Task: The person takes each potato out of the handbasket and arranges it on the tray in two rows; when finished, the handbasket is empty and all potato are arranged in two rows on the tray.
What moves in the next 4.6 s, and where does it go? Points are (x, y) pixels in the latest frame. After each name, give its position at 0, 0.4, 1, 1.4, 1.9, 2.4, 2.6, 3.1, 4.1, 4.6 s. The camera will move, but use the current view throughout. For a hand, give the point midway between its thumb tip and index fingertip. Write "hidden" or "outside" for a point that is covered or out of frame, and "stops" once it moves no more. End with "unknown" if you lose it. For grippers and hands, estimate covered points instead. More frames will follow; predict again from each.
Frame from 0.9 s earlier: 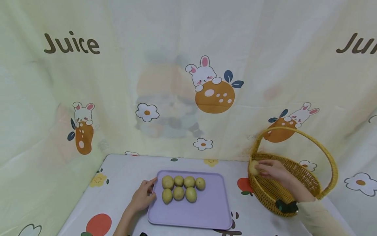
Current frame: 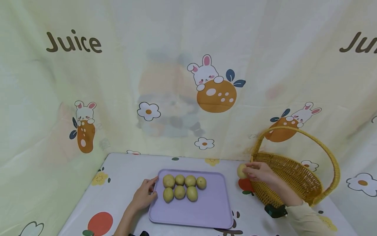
yellow potato: (242, 171) (237, 173) (225, 185) (219, 187) (210, 190) (206, 193) (205, 195) stops
right hand: (248, 167) (243, 169) (230, 179) (224, 182) (216, 185) (212, 188) (211, 189) (211, 188) (210, 176) unknown

